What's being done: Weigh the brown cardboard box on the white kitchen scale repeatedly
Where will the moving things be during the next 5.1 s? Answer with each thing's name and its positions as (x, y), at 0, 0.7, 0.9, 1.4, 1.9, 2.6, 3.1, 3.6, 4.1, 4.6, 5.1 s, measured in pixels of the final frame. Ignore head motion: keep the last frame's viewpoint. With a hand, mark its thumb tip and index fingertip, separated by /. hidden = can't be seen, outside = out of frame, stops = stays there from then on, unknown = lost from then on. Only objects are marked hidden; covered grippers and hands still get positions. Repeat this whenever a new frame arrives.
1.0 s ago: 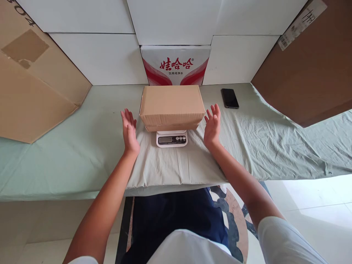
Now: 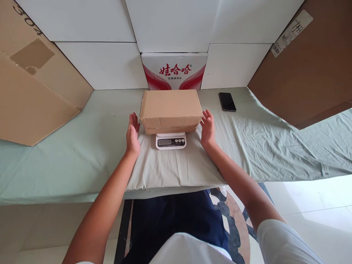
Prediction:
left hand: (131, 127)/(132, 113) (131, 127)/(133, 113) (131, 127)/(133, 113) (132, 127)/(134, 113) (133, 127)/(135, 113) (134, 127)/(137, 114) (137, 126)/(141, 114) (136, 127)/(141, 114) (137, 127)/(144, 116) (138, 128)/(144, 115) (142, 132)/(147, 116)
right hand: (209, 117)/(206, 110) (206, 117)/(203, 111) (206, 117)/(202, 111) (206, 117)/(202, 111) (206, 117)/(201, 111) (207, 116)/(202, 111) (206, 117)/(201, 111) (205, 117)/(201, 113) (205, 117)/(200, 112) (204, 117)/(200, 109) (200, 121)/(193, 110)

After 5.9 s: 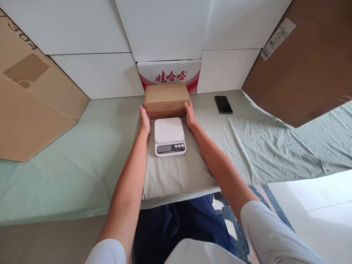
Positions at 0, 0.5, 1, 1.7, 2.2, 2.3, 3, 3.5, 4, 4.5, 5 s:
small brown cardboard box: (167, 100) (166, 101) (167, 101) (169, 109) (166, 118) stops
left hand: (136, 104)/(149, 100) (130, 105)/(137, 99) (137, 104)/(150, 100) (120, 133)/(147, 118) (121, 142)/(144, 124) (123, 141)/(145, 124) (127, 140)/(145, 124) (127, 140)/(144, 123) (127, 141)/(143, 124) (123, 140)/(140, 123) (122, 141)/(139, 121)
right hand: (186, 101)/(183, 95) (195, 98)/(196, 93) unknown

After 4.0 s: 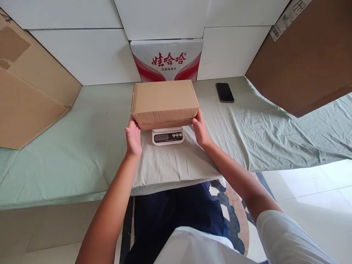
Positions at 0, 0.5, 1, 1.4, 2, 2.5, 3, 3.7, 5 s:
small brown cardboard box: (165, 105) (165, 105) (165, 105) (165, 105) (165, 105) (165, 105) (165, 105) (165, 105) (160, 79)
left hand: (122, 128)/(140, 111) (118, 127)/(136, 110) (117, 128)/(135, 109) (121, 126)/(137, 109) (120, 127)/(137, 109) (123, 125)/(138, 110) (123, 126)/(137, 110) (125, 126)/(139, 110) (120, 90)/(137, 85)
right hand: (193, 118)/(190, 102) (201, 115)/(198, 102) (200, 114)/(197, 102) (199, 114)/(196, 103) (199, 114)/(195, 103) (200, 113)/(195, 104) (200, 113)/(195, 104) (201, 112)/(196, 104) (188, 92)/(188, 73)

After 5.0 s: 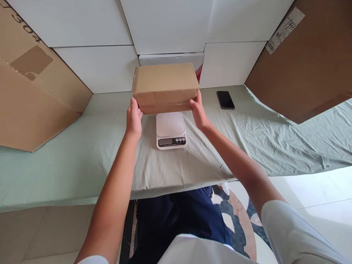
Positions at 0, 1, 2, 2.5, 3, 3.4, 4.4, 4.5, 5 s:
small brown cardboard box: (166, 89) (169, 96) (169, 97) (168, 85) (168, 91) (170, 109) stops
left hand: (131, 99)/(144, 94) (135, 100)/(144, 96) (146, 102)/(153, 99) (141, 98)/(148, 94) unknown
right hand: (191, 101)/(191, 83) (186, 99)/(190, 92) (185, 98)/(184, 93) (186, 88)/(186, 81) (194, 111)/(197, 87) (192, 126)/(194, 106) (208, 116)/(209, 103) (208, 116)/(208, 104) (205, 116)/(204, 107)

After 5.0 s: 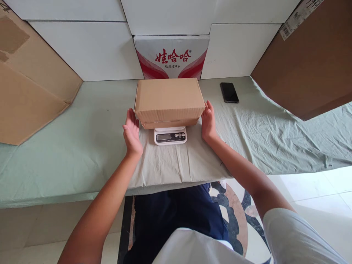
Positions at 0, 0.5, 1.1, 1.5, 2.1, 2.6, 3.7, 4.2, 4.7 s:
small brown cardboard box: (169, 103) (169, 103) (169, 103) (169, 103) (170, 104) (169, 104) (167, 80) (169, 84) (169, 85)
left hand: (120, 127)/(131, 108) (120, 126)/(133, 107) (125, 126)/(140, 107) (126, 124)/(141, 108) (128, 122)/(143, 114) (132, 119)/(138, 114) (137, 85)/(147, 85) unknown
right hand: (208, 109)/(206, 100) (207, 109)/(205, 100) (205, 112)/(202, 99) (204, 114)/(197, 99) (201, 116)/(195, 102) (199, 115)/(195, 102) (190, 81)/(188, 75) (191, 85)/(186, 83) (190, 88)/(186, 83)

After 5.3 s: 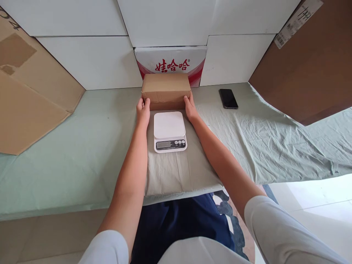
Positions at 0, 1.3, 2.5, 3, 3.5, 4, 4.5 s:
small brown cardboard box: (166, 92) (165, 87) (168, 111) stops
left hand: (149, 96)/(149, 96) (129, 111)/(137, 99) (137, 132)/(141, 117) (136, 132)/(144, 118) (101, 128)/(109, 111) (110, 126)/(123, 112) (113, 126)/(127, 111)
right hand: (185, 94)/(183, 87) (197, 102)/(193, 84) (196, 123)/(196, 106) (195, 124)/(195, 106) (223, 111)/(221, 99) (208, 115)/(205, 108) (207, 115)/(204, 109)

